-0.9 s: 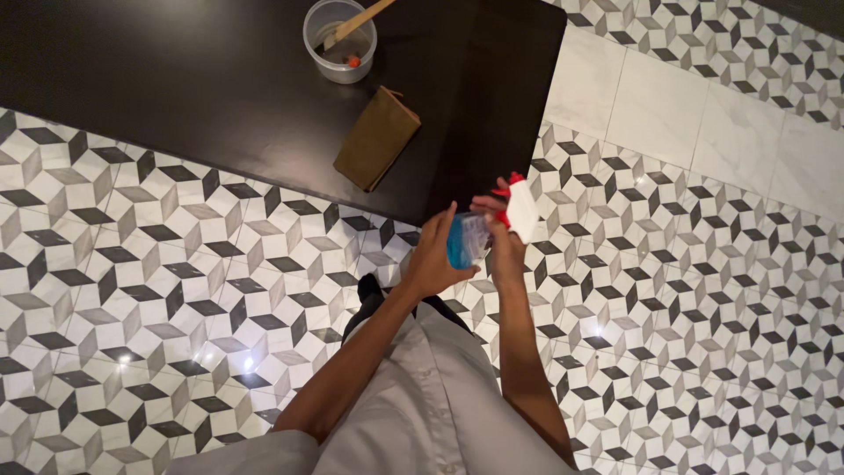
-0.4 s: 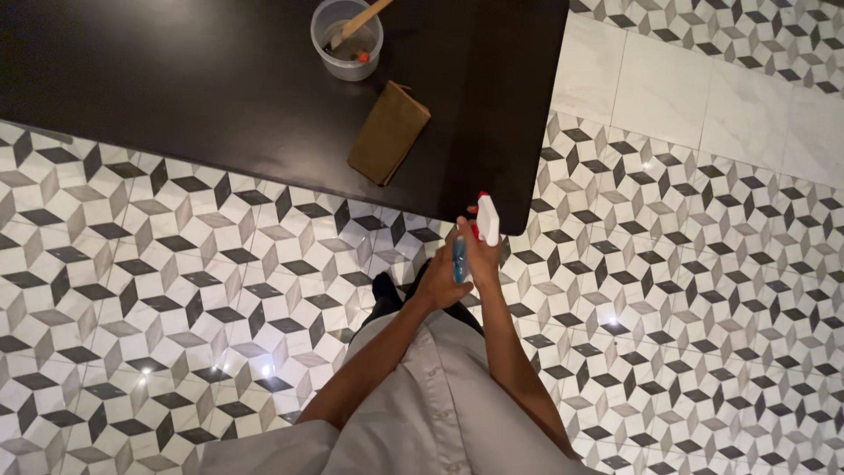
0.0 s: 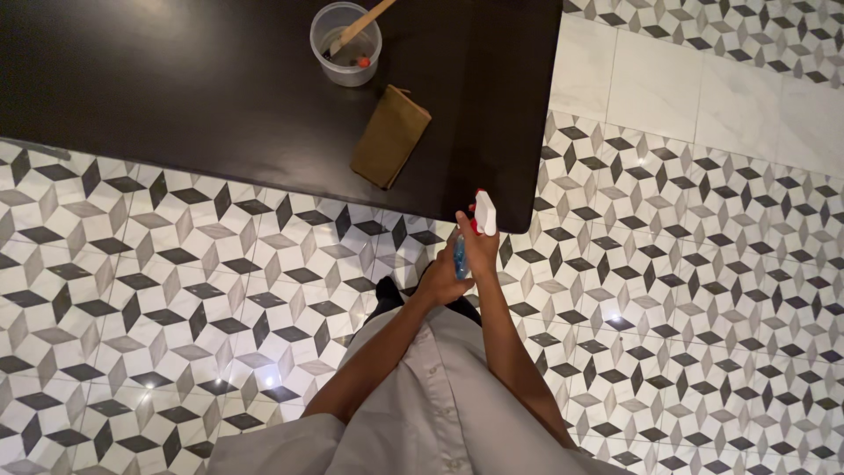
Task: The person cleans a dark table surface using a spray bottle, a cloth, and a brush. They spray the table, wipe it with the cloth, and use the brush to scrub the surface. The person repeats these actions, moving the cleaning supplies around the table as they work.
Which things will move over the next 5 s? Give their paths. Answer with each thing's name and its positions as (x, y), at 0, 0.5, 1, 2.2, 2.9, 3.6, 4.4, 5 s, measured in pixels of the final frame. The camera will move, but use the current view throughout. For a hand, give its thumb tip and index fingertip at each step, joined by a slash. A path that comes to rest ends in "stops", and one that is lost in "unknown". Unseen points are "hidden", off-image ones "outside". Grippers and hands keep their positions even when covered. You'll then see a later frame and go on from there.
spray bottle with blue liquid and red-white trigger: (471, 240) (473, 235) (476, 223) (494, 188) (501, 156) (496, 137) (498, 105) (494, 114)
left hand: (473, 283)/(456, 227) (472, 279)/(456, 229) (483, 268)/(457, 225) (519, 215)/(474, 196) (526, 174)/(481, 169) (522, 152)/(475, 151) (510, 153)/(470, 104) (513, 148)/(471, 123)
right hand: (460, 215)/(469, 210) (462, 209)/(469, 209) (460, 194)/(467, 195) (484, 147)/(477, 157) (488, 111)/(487, 132) (477, 93)/(478, 114) (496, 58)/(490, 53) (488, 71)/(481, 81)

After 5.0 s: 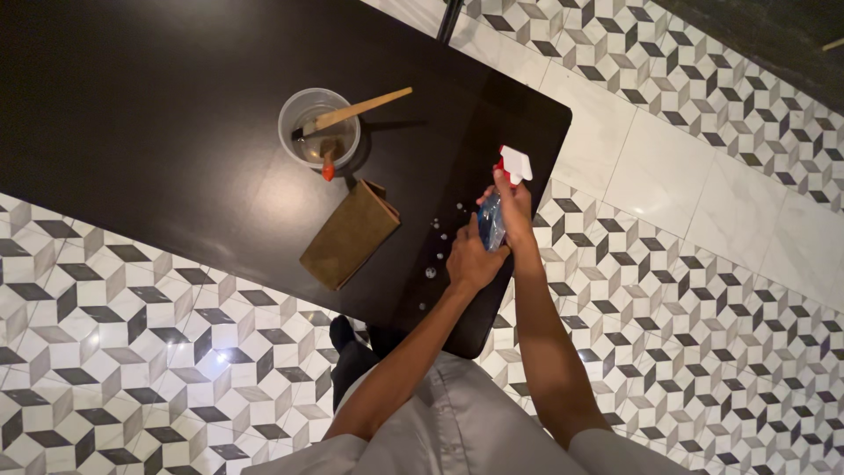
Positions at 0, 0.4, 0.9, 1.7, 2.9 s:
left hand: (508, 251)/(471, 213) (514, 248)/(473, 216) (514, 246)/(474, 211) (505, 255)/(471, 201) (436, 224)/(433, 207)
right hand: (498, 170)/(491, 172) (488, 176)/(488, 180) (488, 176)/(489, 175) (508, 207)/(513, 169) (499, 177)/(500, 175)

